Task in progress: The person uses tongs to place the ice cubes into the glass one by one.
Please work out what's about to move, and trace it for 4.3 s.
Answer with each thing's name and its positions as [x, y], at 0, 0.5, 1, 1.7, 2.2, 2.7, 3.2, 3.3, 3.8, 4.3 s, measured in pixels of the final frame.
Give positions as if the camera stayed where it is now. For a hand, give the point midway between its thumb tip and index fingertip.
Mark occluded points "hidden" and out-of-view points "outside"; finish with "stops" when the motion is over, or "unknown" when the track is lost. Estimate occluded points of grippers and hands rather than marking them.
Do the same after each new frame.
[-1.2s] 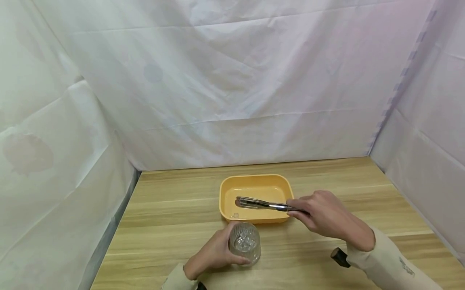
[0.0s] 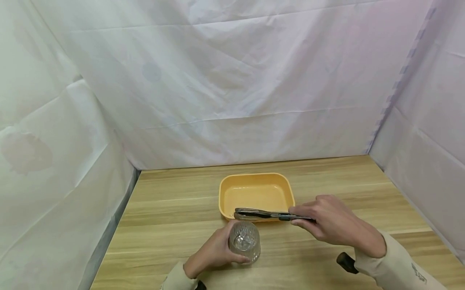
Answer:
metal tongs with black grips: [271, 215] [272, 216] [273, 217] [272, 209] [270, 196] [265, 199] [262, 204] [261, 204] [260, 205] [255, 205]
right hand: [290, 221] [291, 222] [293, 222] [290, 215] [285, 202] [279, 207] [272, 208] [271, 209] [270, 210] [263, 210]

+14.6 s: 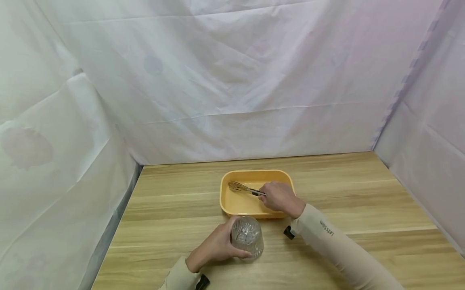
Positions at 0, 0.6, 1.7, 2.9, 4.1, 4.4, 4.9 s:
metal tongs with black grips: [254, 192] [255, 193] [265, 189] [275, 212] [276, 221] [277, 218] [280, 212]
clear ice cube: [232, 186] [233, 187] [240, 180] [244, 205] [245, 214] hidden hidden
right hand: [262, 201] [262, 201] [281, 201] [296, 227] [291, 230] [291, 227] [295, 225]

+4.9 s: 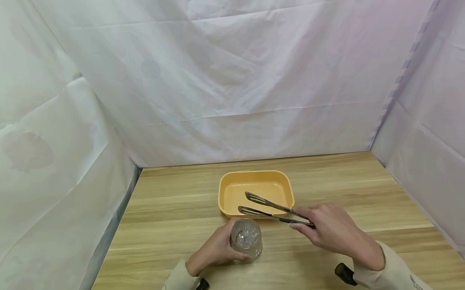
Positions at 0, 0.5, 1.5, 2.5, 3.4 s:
metal tongs with black grips: [277, 212] [288, 194] [312, 171] [310, 177] [309, 179]
right hand: [292, 224] [301, 207] [323, 182] [321, 189] [319, 193]

